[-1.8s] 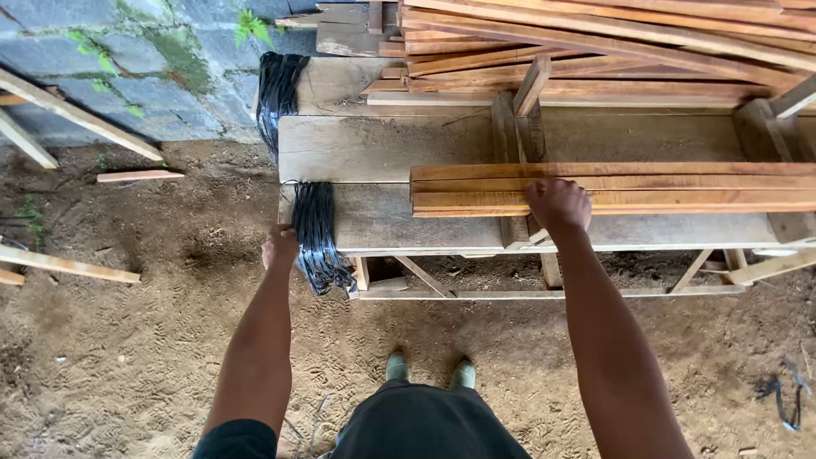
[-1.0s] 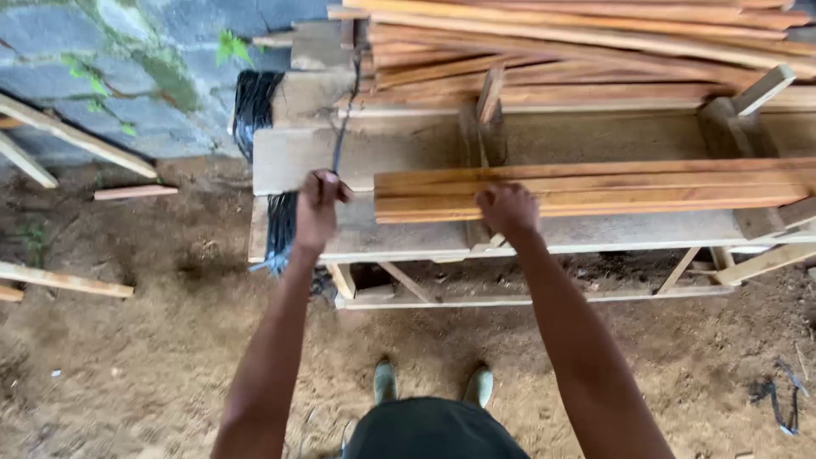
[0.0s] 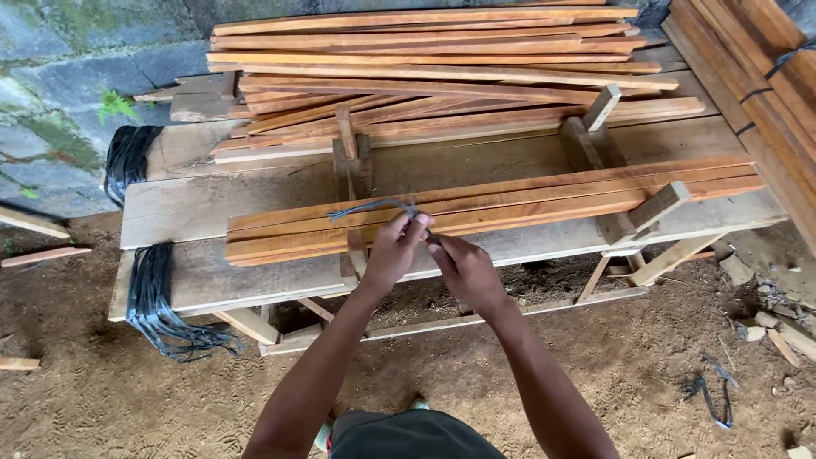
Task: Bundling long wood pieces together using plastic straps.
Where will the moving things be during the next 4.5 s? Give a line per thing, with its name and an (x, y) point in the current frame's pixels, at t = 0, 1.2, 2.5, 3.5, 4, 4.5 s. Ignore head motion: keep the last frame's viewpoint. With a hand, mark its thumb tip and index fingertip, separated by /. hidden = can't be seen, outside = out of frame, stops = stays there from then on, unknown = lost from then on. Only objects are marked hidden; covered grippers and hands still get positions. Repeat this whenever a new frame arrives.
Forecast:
black plastic strap: (408, 210) (381, 150) (469, 57) (491, 136) (451, 120) (462, 152)
left hand: (425, 217)/(433, 220) (280, 130)/(289, 127) (452, 99)/(466, 113) (395, 130)/(399, 120) (474, 120)/(468, 139) (418, 146)/(424, 156)
right hand: (439, 250)/(429, 241) (507, 183)/(499, 180) (491, 12)/(474, 14) (560, 55)/(547, 71) (470, 133)/(478, 142) (494, 165)/(494, 160)

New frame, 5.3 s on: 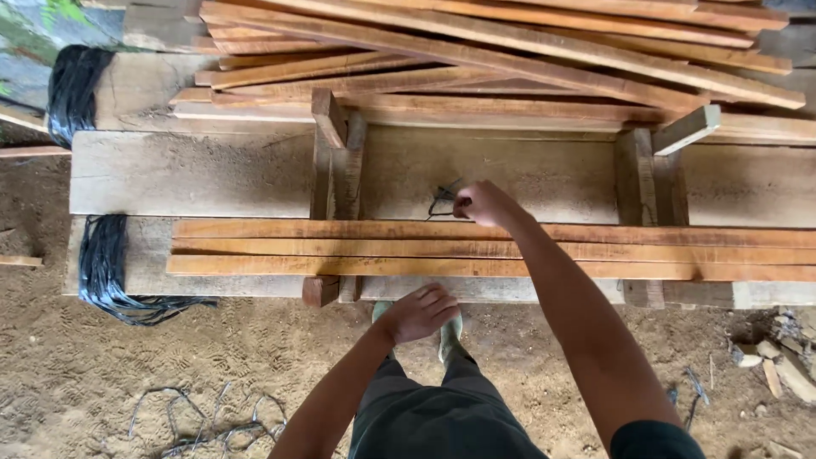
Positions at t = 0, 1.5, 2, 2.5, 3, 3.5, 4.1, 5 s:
black plastic strap: (444, 201) (460, 227) (429, 305) (417, 259) (379, 249) (383, 233) (399, 212) (401, 224)
left hand: (454, 310)/(457, 307) (403, 298)/(416, 292) (399, 292)/(418, 284) (416, 280)/(412, 284) (373, 232)/(369, 246) (377, 199)/(373, 218) (394, 225)/(392, 236) (402, 189)/(398, 191)
right hand: (462, 212)/(463, 218) (471, 232)/(480, 242) (476, 240)/(484, 254) (463, 210)/(446, 226) (427, 196)/(427, 184) (401, 171)/(415, 158) (406, 133)/(420, 125) (430, 185)/(437, 181)

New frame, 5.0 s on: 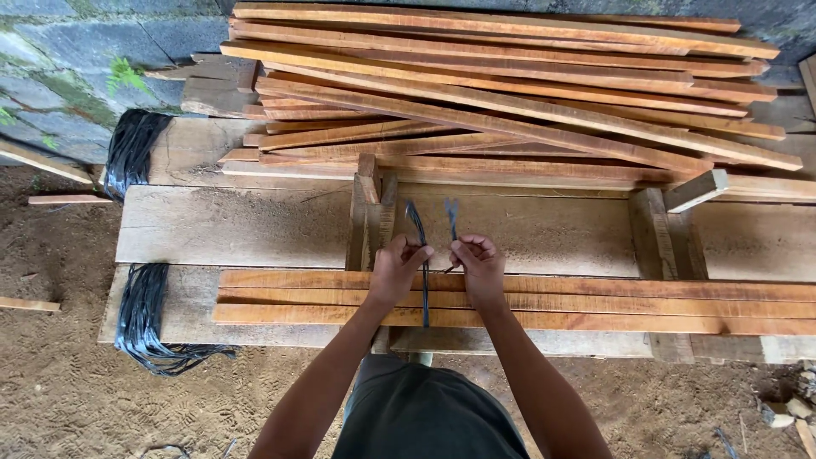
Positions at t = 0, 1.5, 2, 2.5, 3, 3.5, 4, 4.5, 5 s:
left hand: (428, 248)/(424, 250) (438, 266)/(431, 254) (422, 258)/(430, 262) (421, 251)/(416, 250) (426, 256)/(431, 252) (434, 267)/(436, 268) (431, 264)/(433, 269) (429, 268)/(435, 279) (429, 254)/(426, 246)
right hand: (453, 243)/(460, 239) (447, 248)/(452, 255) (448, 245)/(446, 242) (427, 252)/(432, 245) (430, 255)/(430, 252) (445, 240)/(440, 240) (445, 269)/(441, 264) (442, 269)/(438, 261) (428, 269)/(428, 257)

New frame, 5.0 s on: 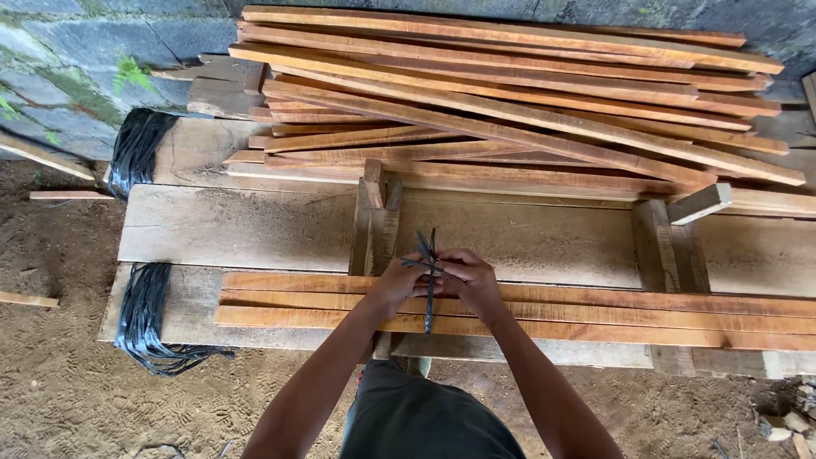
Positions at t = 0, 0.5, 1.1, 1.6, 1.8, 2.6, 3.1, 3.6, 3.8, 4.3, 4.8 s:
left hand: (437, 261)/(433, 252) (428, 251)/(429, 265) (429, 252)/(429, 255) (440, 259)/(437, 257) (434, 255)/(436, 254) (444, 259)/(444, 261) (435, 253)/(436, 267) (431, 250)/(435, 267) (434, 252)/(436, 269) (438, 253)/(437, 265) (432, 247)/(433, 249)
right hand: (435, 275)/(435, 263) (443, 269)/(441, 261) (448, 252)/(455, 263) (435, 244)/(448, 255) (435, 251)/(436, 244) (438, 244)/(442, 250) (474, 198)/(484, 180) (437, 252)/(433, 253) (438, 246)/(433, 245) (437, 232)/(446, 244) (432, 233)/(439, 247)

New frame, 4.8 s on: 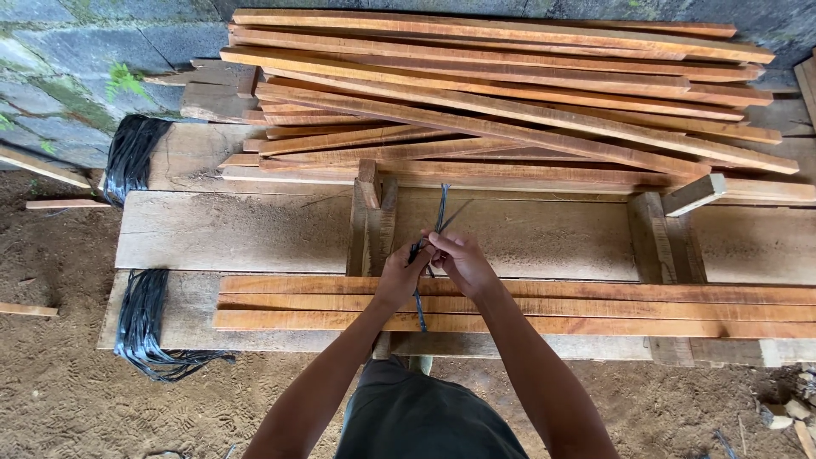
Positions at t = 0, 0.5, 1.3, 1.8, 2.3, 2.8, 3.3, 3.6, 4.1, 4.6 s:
black plastic strap: (421, 283) (430, 278) (422, 281) (425, 300) (421, 290) (424, 290) (426, 295) (426, 295) (428, 296) (425, 307)
left hand: (428, 246)/(430, 248) (429, 256)/(436, 249) (397, 282)/(388, 300) (407, 278)/(410, 304) (390, 283)/(403, 298) (394, 271)/(411, 281) (400, 282)/(410, 302) (404, 269)/(411, 291) (413, 287)/(411, 288) (407, 300)/(423, 301)
right hand: (428, 232)/(435, 246) (445, 232)/(449, 241) (434, 237)/(439, 243) (434, 261)/(441, 263) (423, 223)/(421, 234) (427, 233)/(433, 243) (423, 228)/(431, 231) (420, 230)/(425, 236) (417, 234)/(422, 239) (412, 241)/(418, 253)

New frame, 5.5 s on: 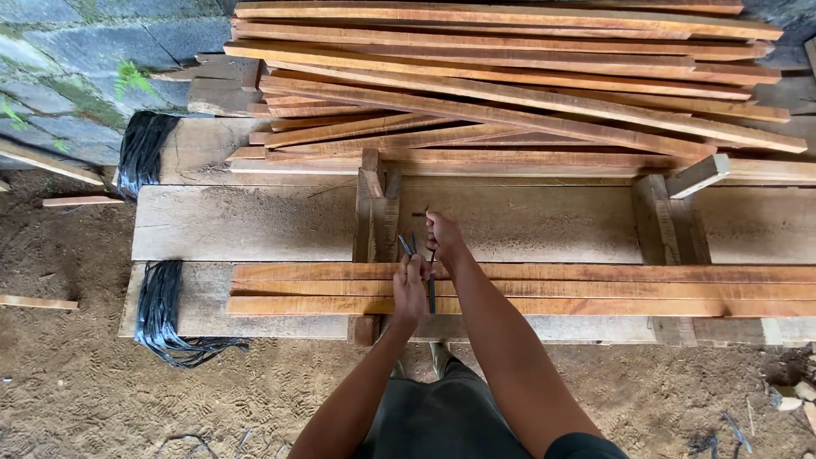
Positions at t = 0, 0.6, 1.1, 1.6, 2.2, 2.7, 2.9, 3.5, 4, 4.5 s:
black plastic strap: (431, 278) (428, 276) (428, 271) (427, 266) (423, 261) (422, 269) (423, 270) (420, 259) (425, 264) (420, 259)
bundle of long wood slats: (535, 289) (524, 287) (528, 292) (522, 281) (521, 287) (518, 284) (514, 282) (523, 289) (514, 283) (521, 288)
left hand: (413, 253)/(421, 274) (421, 260)/(431, 283) (412, 249)/(427, 268) (421, 263)/(436, 280) (413, 256)/(430, 267) (416, 263)/(426, 283) (421, 266)/(432, 284) (410, 250)/(421, 269) (420, 257)/(426, 281) (407, 250)/(421, 269)
right hand: (429, 211)/(430, 222) (409, 220)/(416, 233) (424, 215)/(427, 228) (420, 207)/(425, 223) (415, 211)/(419, 229) (416, 209)/(420, 225) (415, 209)/(420, 222) (422, 213)/(421, 229) (411, 216)/(415, 233) (415, 212)/(422, 224)

